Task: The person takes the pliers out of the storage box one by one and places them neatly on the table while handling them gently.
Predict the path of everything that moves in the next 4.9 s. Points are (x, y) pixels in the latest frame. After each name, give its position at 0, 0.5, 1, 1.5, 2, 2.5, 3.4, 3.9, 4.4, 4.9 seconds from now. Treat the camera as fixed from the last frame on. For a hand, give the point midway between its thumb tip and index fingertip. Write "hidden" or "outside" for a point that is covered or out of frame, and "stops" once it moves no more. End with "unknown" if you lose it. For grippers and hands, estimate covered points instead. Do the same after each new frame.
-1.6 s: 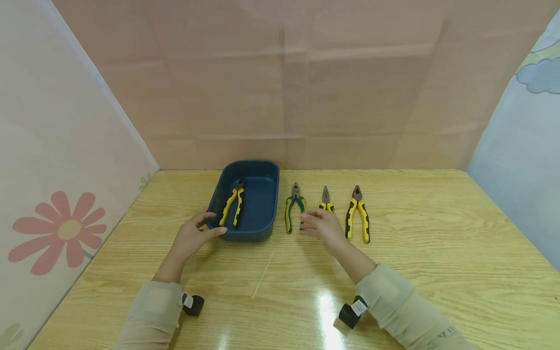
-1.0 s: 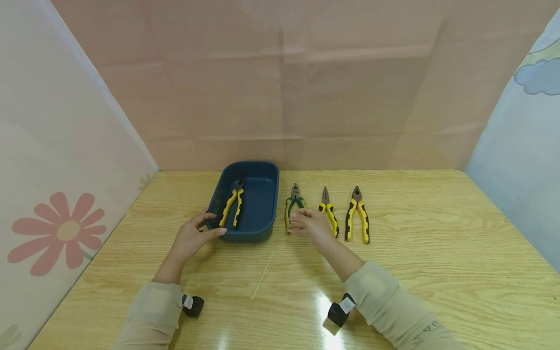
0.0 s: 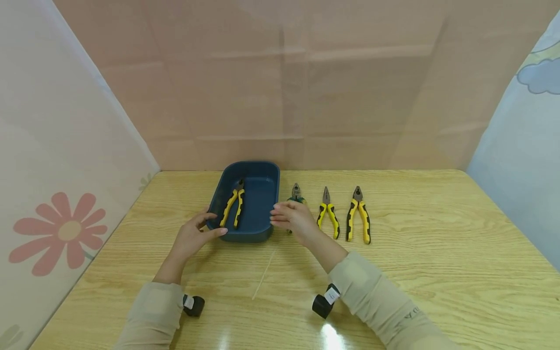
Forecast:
right hand: (277, 207) (268, 206) (258, 203) (250, 204) (244, 205) (241, 207) (235, 218) (235, 222) (239, 221) (242, 220)

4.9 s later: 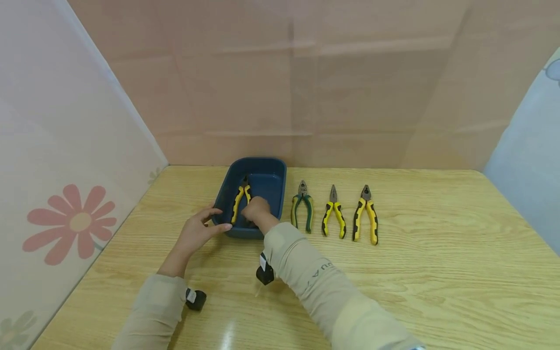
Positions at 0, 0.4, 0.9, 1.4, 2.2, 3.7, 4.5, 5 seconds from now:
yellow and black combination pliers: (243, 191) (243, 190) (243, 191) (246, 189) (243, 180) (247, 182) (259, 186) (265, 188)
right hand: (247, 216) (249, 213) (249, 211) (253, 206) (245, 203) (258, 209) (273, 215) (280, 218)

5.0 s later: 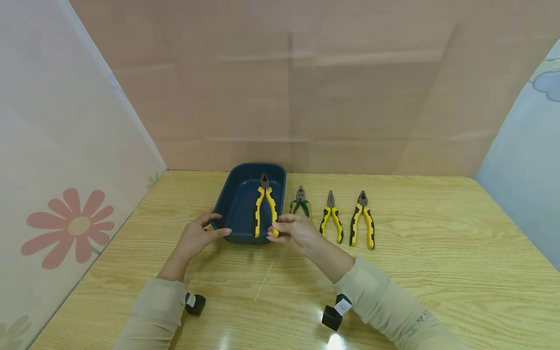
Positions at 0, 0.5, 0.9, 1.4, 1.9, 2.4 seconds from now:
yellow and black combination pliers: (264, 193) (273, 193) (282, 194) (295, 195) (304, 197) (311, 199)
right hand: (278, 222) (287, 224) (297, 224) (309, 226) (318, 228) (325, 231)

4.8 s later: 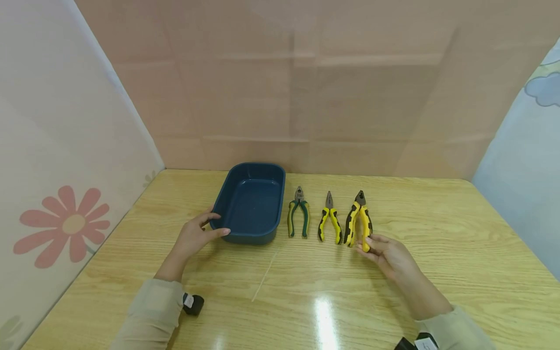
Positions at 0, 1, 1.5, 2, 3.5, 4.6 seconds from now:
yellow and black combination pliers: (360, 208) (378, 211) (388, 216) stops
right hand: (374, 238) (391, 239) (398, 243) (406, 245) stops

